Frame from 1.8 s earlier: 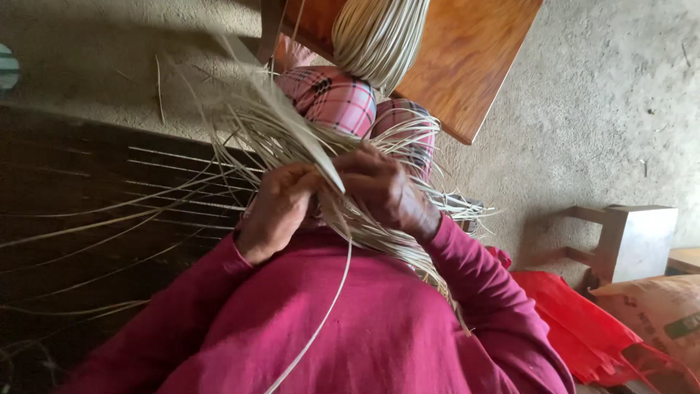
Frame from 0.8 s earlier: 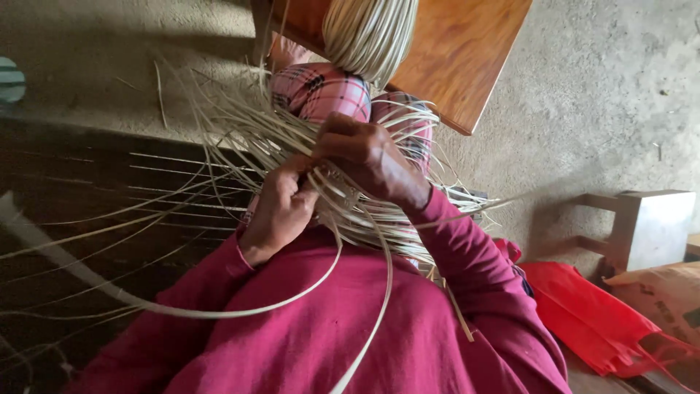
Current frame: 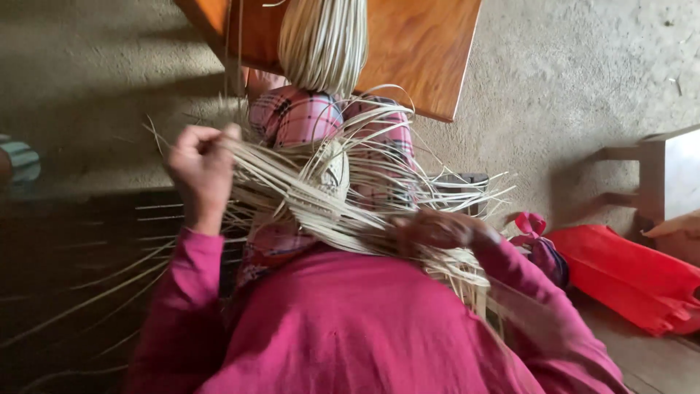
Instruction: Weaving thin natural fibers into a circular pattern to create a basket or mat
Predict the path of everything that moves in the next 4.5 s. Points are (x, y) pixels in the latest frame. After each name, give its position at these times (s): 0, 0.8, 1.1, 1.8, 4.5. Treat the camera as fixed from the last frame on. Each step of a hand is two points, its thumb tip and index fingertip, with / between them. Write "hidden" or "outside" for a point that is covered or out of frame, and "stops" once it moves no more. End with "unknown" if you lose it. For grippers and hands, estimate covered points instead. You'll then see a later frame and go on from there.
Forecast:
partly woven straw piece with loose ends: (322, 188) (335, 186) (329, 193) (334, 190) (323, 193)
left hand: (235, 128)/(224, 138) (317, 179)/(296, 204) (305, 188)/(295, 218) (315, 193)/(303, 213) (285, 197)/(306, 188)
right hand: (409, 245)/(402, 253) (349, 242)/(351, 233) (357, 135)/(351, 101) (352, 97)/(358, 96) (388, 191)/(383, 188)

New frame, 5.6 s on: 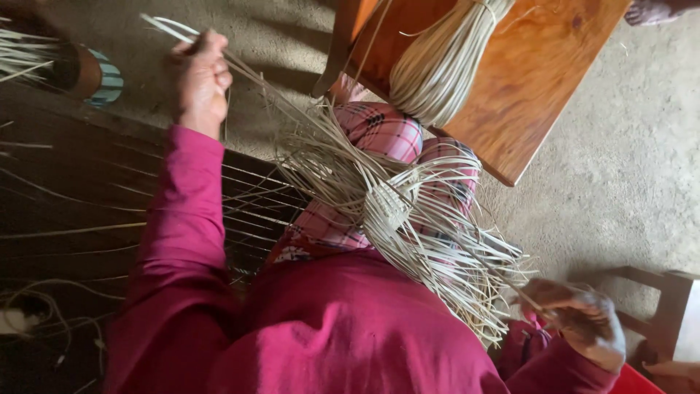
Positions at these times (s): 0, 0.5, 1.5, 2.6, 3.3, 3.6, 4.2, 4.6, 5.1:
partly woven straw piece with loose ends: (386, 209) (386, 209) (380, 212) (377, 220) (377, 225) (380, 221) (378, 211) (376, 209) (386, 206)
long pale straw strand: (366, 173) (396, 196) (410, 168) (407, 224) (385, 236) (408, 220) (409, 244) hidden hidden
left hand: (208, 33)/(207, 40) (365, 163)/(380, 138) (355, 198)/(354, 212) (356, 200)/(366, 205) (359, 198)/(367, 209) (361, 196)/(364, 204) (329, 112)/(315, 122) (334, 176)/(312, 181) (372, 192)/(351, 210)
right hand: (545, 315)/(539, 307) (420, 212)/(417, 206) (519, 141)/(518, 127) (378, 195)/(368, 194) (385, 208)/(377, 205) (369, 183)/(365, 183) (385, 250)/(395, 250) (385, 251)/(390, 247) (402, 254)/(399, 253)

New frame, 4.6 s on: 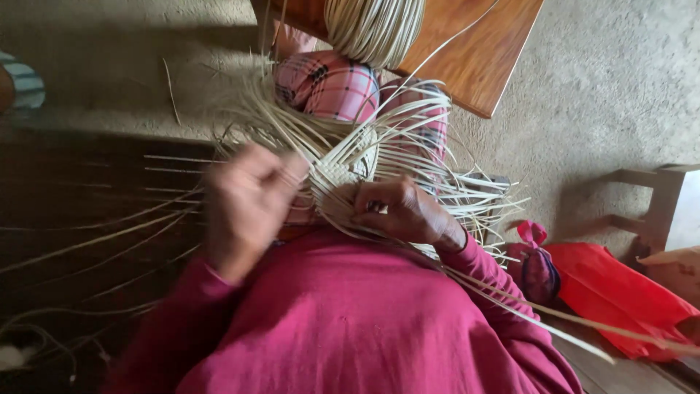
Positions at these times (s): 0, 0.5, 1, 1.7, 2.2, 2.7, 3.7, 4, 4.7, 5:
partly woven straw piece with loose ends: (340, 183) (347, 178) (358, 180) (351, 180) (353, 181) (364, 171) stops
long pale straw strand: hidden hidden hidden hidden (403, 66) (414, 91) (256, 123) (295, 100) (359, 86) (332, 40)
left hand: (283, 155)/(261, 165) (331, 165)/(313, 188) (341, 176)/(328, 196) (336, 175)/(326, 190) (335, 176)/(320, 196) (373, 188)/(392, 155) unknown
right hand: (359, 223)/(364, 218) (377, 225)/(372, 225) (485, 186)/(478, 181) (388, 72)/(396, 67) (400, 72)/(405, 75) (380, 167)/(374, 160) (481, 90)/(473, 91) (590, 75)/(577, 75) (406, 134)/(370, 112) (402, 159)/(389, 145)

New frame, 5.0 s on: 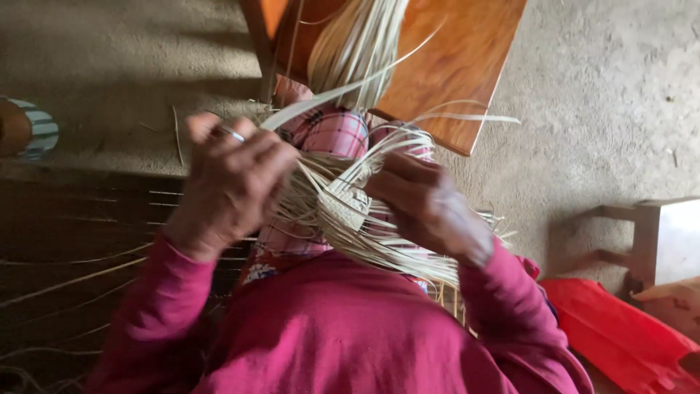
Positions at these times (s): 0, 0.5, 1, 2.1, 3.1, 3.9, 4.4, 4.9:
partly woven straw piece with loose ends: (343, 206) (343, 206) (343, 206) (343, 206) (336, 216) (335, 211) (336, 214) (338, 224)
long pale straw strand: (312, 103) (343, 160) (432, 202) (309, 177) (315, 191) (360, 163) (338, 196) (318, 227)
left hand: (294, 152)/(280, 169) (124, 104)/(133, 108) (359, 228)/(380, 231) (135, 63)/(134, 65) (311, 195)/(309, 211) (310, 201)/(307, 210) (307, 195)/(312, 202) (311, 200)/(324, 205)
right hand: (377, 198)/(364, 187) (566, 226)/(546, 220) (455, 218)/(461, 213) (487, 282)/(473, 276) (320, 189)/(324, 190) (458, 86)/(460, 92) (314, 191)/(324, 189) (326, 211)/(324, 210)

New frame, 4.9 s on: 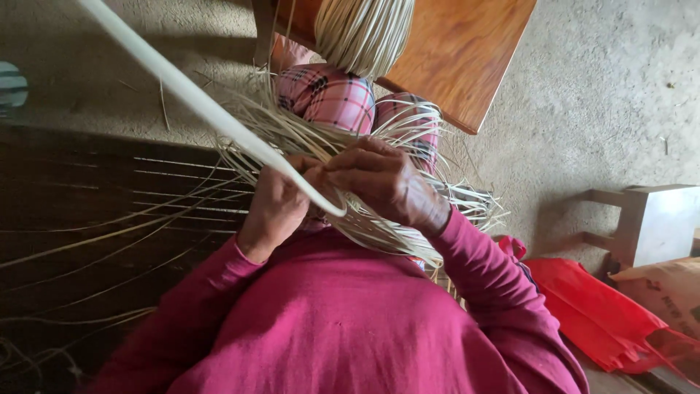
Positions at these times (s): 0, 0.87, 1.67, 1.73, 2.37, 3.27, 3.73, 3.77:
partly woven straw piece with loose ends: (345, 199) (351, 182) (344, 181) (348, 183) (354, 177) (351, 182) (353, 174) (353, 173)
long pale straw strand: (323, 201) (320, 158) (314, 145) hidden hidden hidden hidden hidden
left hand: (315, 172)/(328, 178) (329, 173)/(328, 184) (334, 162)/(324, 182) (338, 166)/(325, 190) (330, 159)/(324, 171) (331, 164)/(330, 175) (331, 171)/(329, 169) (331, 170)/(328, 169)
right hand: (335, 185)/(332, 184) (336, 228)/(336, 214) (361, 224)/(358, 224) (377, 212)/(369, 218) (359, 136)/(356, 128) (362, 159)/(354, 158) (355, 147)/(351, 144) (355, 147)/(350, 143)

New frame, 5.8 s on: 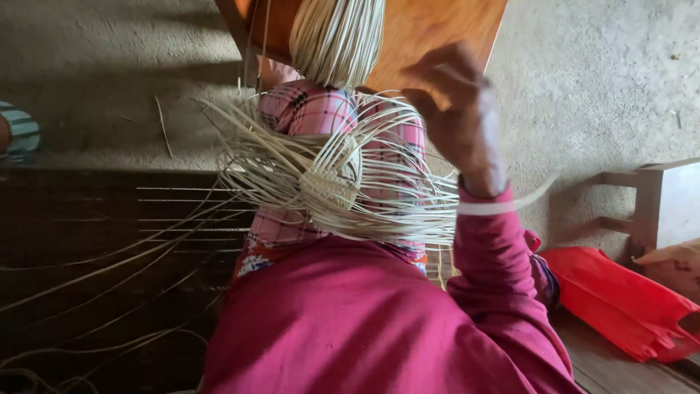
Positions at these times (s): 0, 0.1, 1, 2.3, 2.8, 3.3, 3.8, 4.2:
long pale straw strand: hidden hidden hidden (321, 55) (372, 76) (547, 50) (300, 55) (323, 113)
right hand: (396, 87)/(400, 67) (386, 81)/(383, 82) (356, 87)/(360, 88) (467, 61)/(473, 35) (368, 186)/(364, 181) (600, 119)/(612, 99) (364, 149)/(358, 151) (480, 194)/(468, 185)

